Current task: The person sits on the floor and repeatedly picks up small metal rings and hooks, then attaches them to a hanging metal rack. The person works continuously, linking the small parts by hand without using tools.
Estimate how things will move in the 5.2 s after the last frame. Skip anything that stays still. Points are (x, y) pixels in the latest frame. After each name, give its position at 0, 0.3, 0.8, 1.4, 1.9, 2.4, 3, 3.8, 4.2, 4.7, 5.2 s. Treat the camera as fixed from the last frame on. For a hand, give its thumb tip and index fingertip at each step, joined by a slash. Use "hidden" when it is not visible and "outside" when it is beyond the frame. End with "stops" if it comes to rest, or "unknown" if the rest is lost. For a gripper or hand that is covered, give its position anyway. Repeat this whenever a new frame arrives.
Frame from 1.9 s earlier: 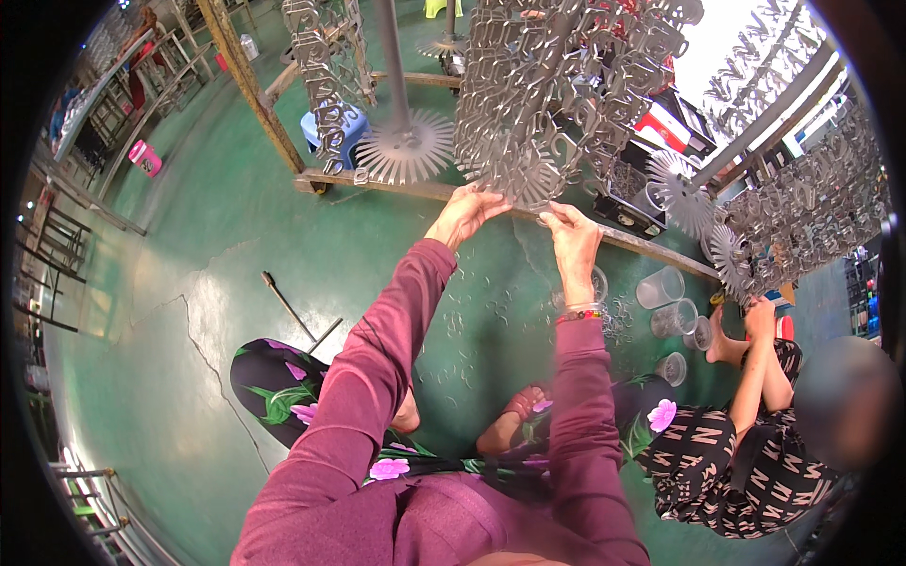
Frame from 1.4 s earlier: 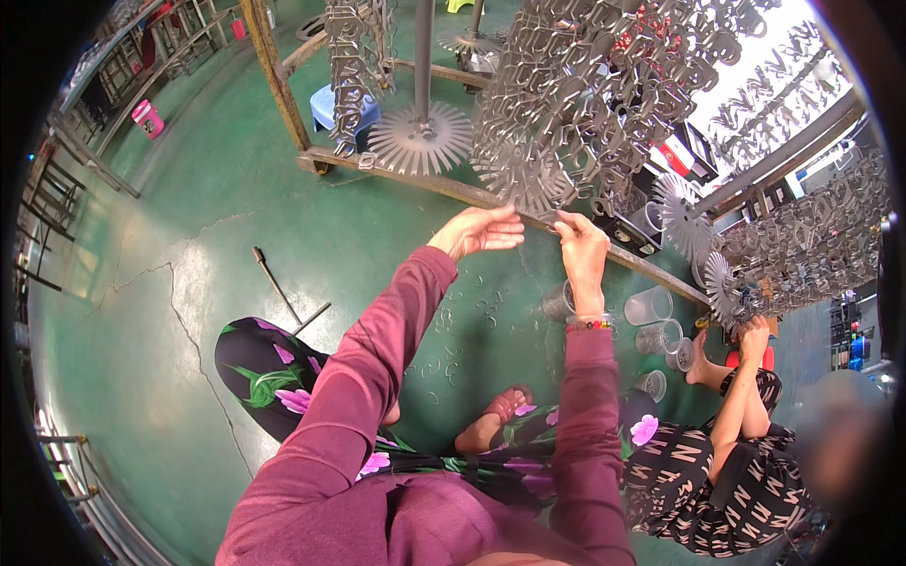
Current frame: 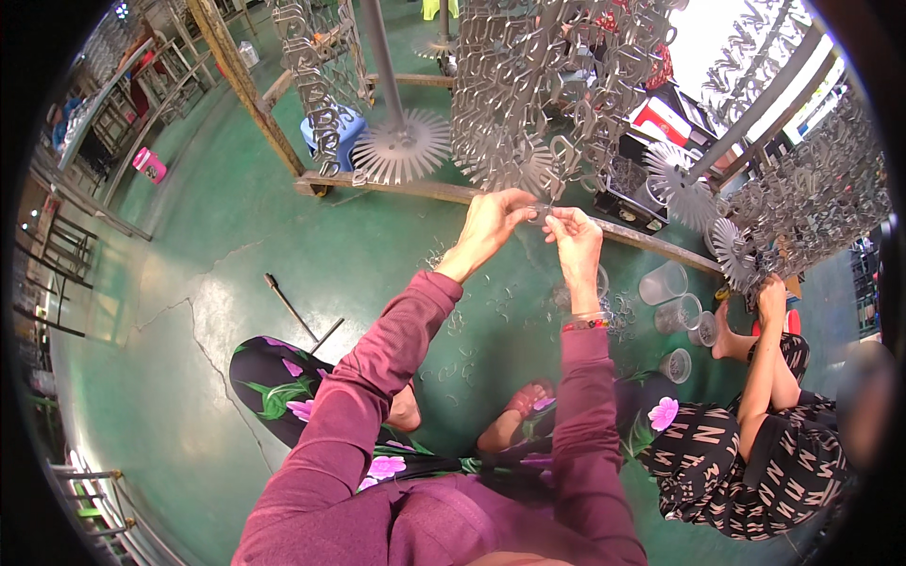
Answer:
chain of linked metal buckles: (592, 106) (599, 89) (601, 85) (625, 45) (653, 22) (592, 18) (606, 110) (615, 82) (611, 90) stops
flat metal buckle: (541, 212) (538, 208) (553, 205) (547, 195) (567, 260) (556, 245) (544, 228) (545, 223) (532, 236) (532, 253) (552, 274)
left hand: (530, 213)/(531, 202) (528, 211)/(528, 200) (531, 230)/(538, 210) (508, 230)/(512, 222) (535, 253)/(541, 241) (500, 260)/(499, 253) (535, 240)/(538, 241) (528, 230)/(525, 227) (520, 236)/(522, 234) (521, 254)/(519, 234) (538, 279)/(536, 261)
right hand: (549, 217)/(549, 212) (546, 216)/(551, 216) (551, 208)/(556, 211) (544, 202)/(551, 205) (567, 293)/(570, 286) (539, 257)/(539, 255) (546, 242)/(547, 237) (549, 232)/(555, 236) (548, 237)/(550, 240) (549, 249)/(554, 247) (551, 258)/(552, 259)

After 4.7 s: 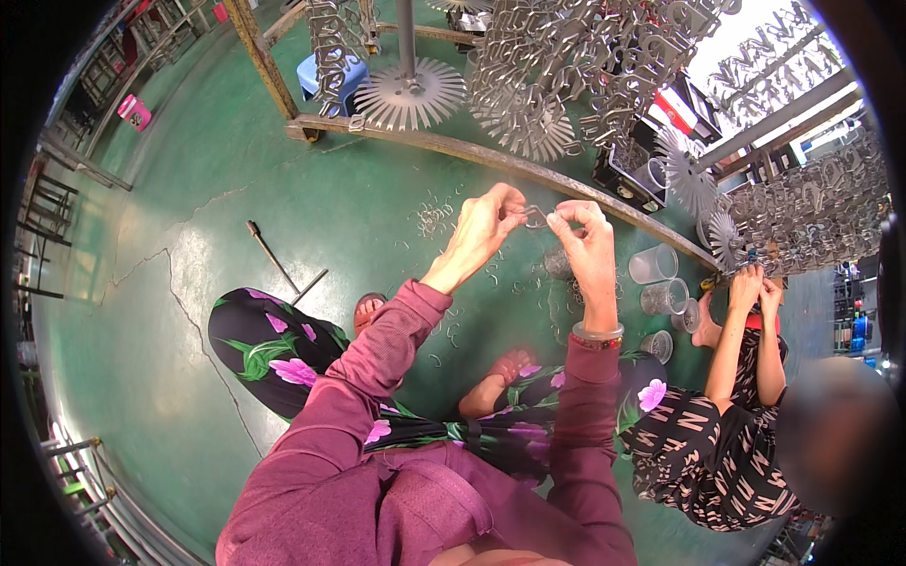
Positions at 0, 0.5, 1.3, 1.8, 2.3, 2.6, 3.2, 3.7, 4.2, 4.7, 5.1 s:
chain of linked metal buckles: (634, 78) (634, 78) (634, 78) (634, 78) (634, 78) (661, 46) (645, 70) (648, 71) (631, 65) (631, 76) (628, 75)
flat metal buckle: (535, 218) (553, 241) (556, 242) (546, 225) (560, 228) (618, 156) (582, 166) (598, 177) (561, 165) (570, 174) (569, 171)
left hand: (524, 217)/(524, 196) (539, 244)/(538, 227) (543, 224)/(546, 228) (549, 228)/(545, 218) (547, 233)/(547, 226) (551, 217)/(549, 214) (579, 184)/(577, 177) (590, 199)/(590, 192) (549, 171)/(548, 163) (554, 167)/(551, 159) (558, 166)/(556, 159)
right hand: (554, 216)/(559, 215) (553, 225)/(554, 226) (563, 248)/(558, 225) (550, 235)/(562, 209) (558, 237)/(574, 203) (615, 154)/(627, 153) (594, 171)/(601, 170) (607, 191)/(612, 187) (570, 160)/(591, 170) (571, 174)/(592, 179) (579, 162)/(589, 165)

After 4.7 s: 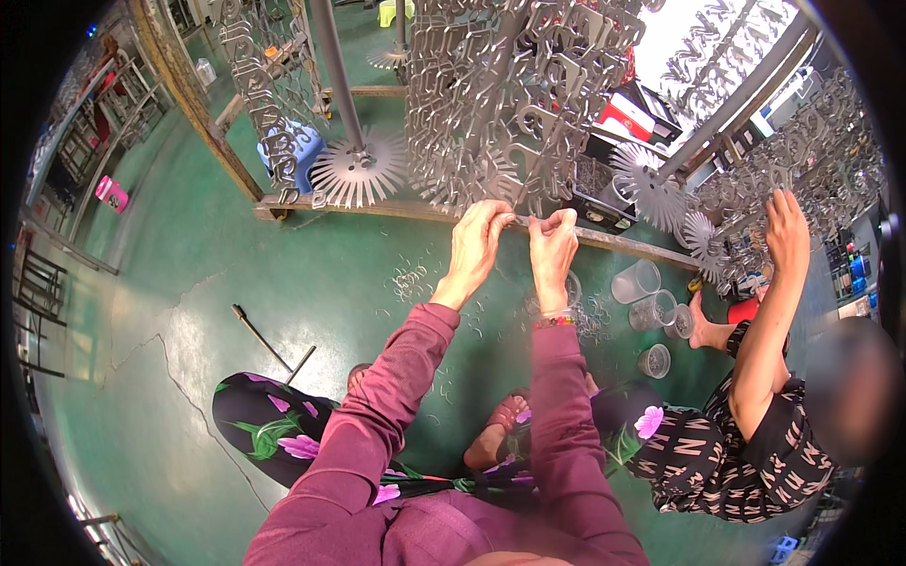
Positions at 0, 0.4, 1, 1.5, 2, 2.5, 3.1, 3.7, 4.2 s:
chain of linked metal buckles: (566, 106) (565, 106) (571, 97) (571, 108) (568, 112) (553, 106) (510, 126) hidden hidden
flat metal buckle: (527, 219) (525, 217) (534, 203) (548, 209) (523, 215) (523, 208) hidden hidden hidden
left hand: (508, 218)/(503, 210) (512, 216)/(508, 209) (520, 200)/(518, 191) (513, 206)/(518, 195) (507, 220)/(514, 205) (460, 267)/(455, 256) (360, 287)/(359, 283) (413, 339)/(415, 334) (446, 389)/(446, 385)
right hand: (529, 218)/(551, 219) (535, 205)/(545, 205) (539, 211)/(541, 199) (548, 219)/(556, 204) (521, 223)/(527, 209) (523, 212)/(531, 206) (516, 192)/(523, 190) (517, 190)/(528, 184) (520, 190)/(526, 191)

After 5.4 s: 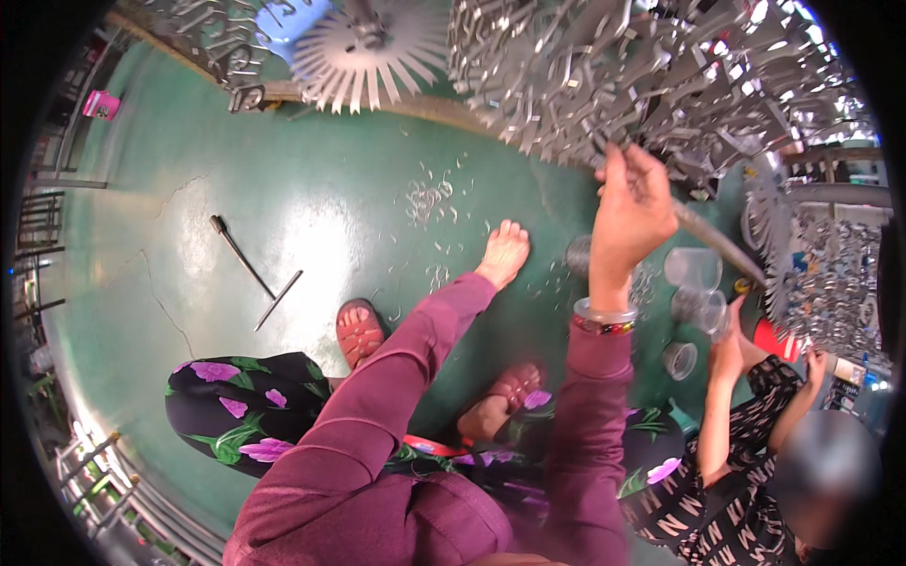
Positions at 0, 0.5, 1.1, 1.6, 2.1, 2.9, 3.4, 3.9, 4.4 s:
chain of linked metal buckles: (679, 78) (732, 51) (759, 61) (756, 67) (717, 12) (702, 16) (702, 3) outside (744, 35)
flat metal buckle: (606, 153) (623, 162) (614, 178) (613, 175) (590, 148) (578, 150) (575, 143) (574, 140) hidden
left hand: (513, 251)/(519, 241) (573, 191)/(576, 181) (602, 191)/(603, 183) (588, 200)/(595, 191) (547, 135)/(553, 136) (553, 148)/(558, 148) (554, 146)/(557, 140) (540, 145)/(536, 104) (537, 147)/(535, 103)
right hand: (611, 150)/(621, 147) (620, 172)/(626, 168) (620, 197)/(627, 187) (614, 193)/(619, 202) (602, 142)/(616, 154) (589, 148)/(603, 142) (592, 143)/(598, 151) (589, 136)/(586, 147) (629, 180)/(620, 176)

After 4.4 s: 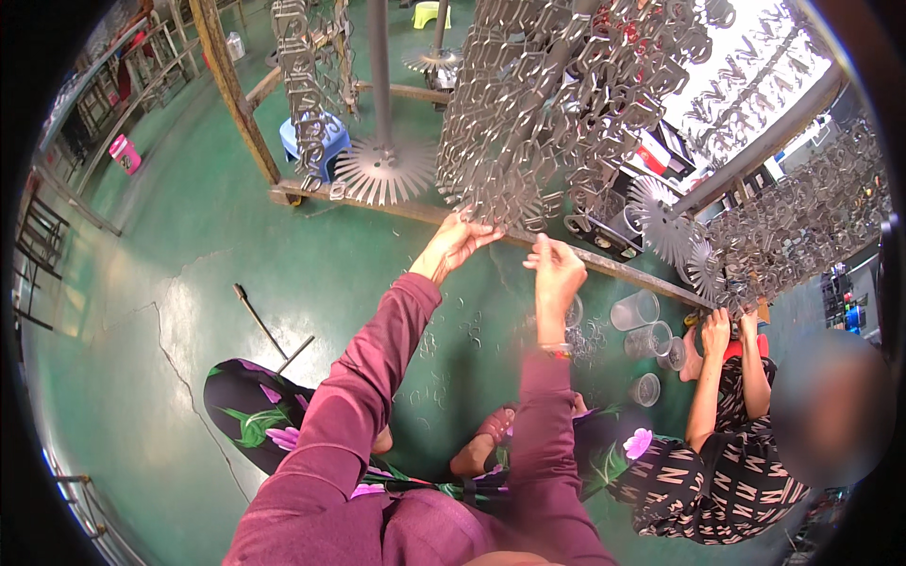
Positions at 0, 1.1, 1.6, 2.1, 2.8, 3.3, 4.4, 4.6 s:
chain of linked metal buckles: (595, 120) (612, 123) (607, 136) (617, 90) (640, 38) (608, 28) (601, 125) (594, 120)
left hand: (488, 229)/(486, 203) (556, 243)/(549, 235) (559, 246)/(549, 239) (548, 250)/(541, 244) (545, 256)/(536, 247) (521, 245)/(512, 238) (429, 272)/(426, 271) (407, 275)/(402, 275)
right hand: (542, 231)/(538, 232) (569, 218)/(572, 213) (567, 234)/(571, 228) (559, 255)/(570, 244) (539, 266)/(553, 265) (516, 252)/(523, 249) (544, 211)/(551, 211) (547, 206)/(555, 203)

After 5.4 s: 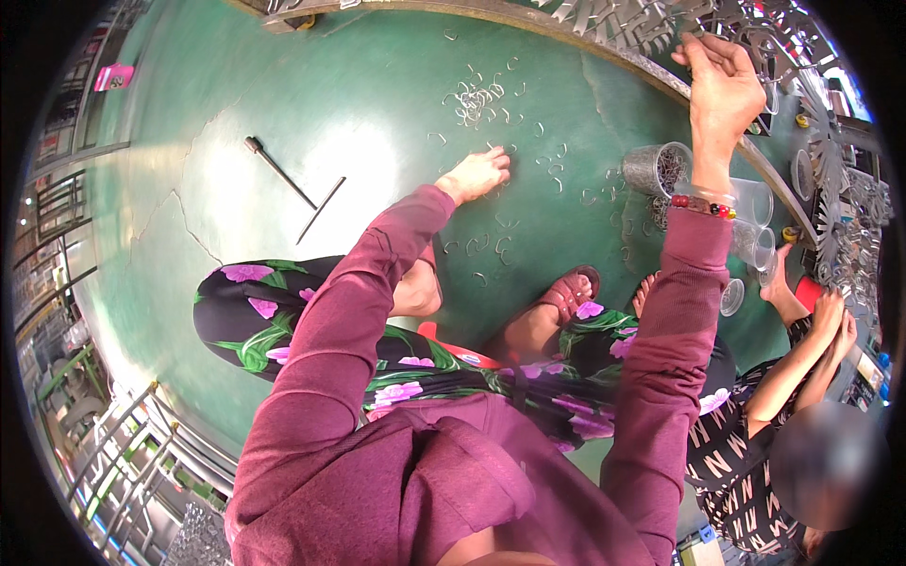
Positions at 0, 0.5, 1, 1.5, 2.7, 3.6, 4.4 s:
small wire hook: hidden hidden hidden hidden (517, 177) (504, 234) (677, 78)
left hand: (495, 182)/(503, 175) (500, 166)/(510, 155) (495, 142)/(499, 138) (518, 193)/(521, 186) (510, 180)/(511, 177) (496, 244)/(493, 234) (665, 69)/(671, 73)
right hand: (688, 36)/(697, 34) (685, 44)/(694, 41) (702, 47)/(712, 48) (691, 39)/(698, 39) (699, 45)/(706, 47) (698, 38)/(703, 34) (694, 53)/(703, 54)

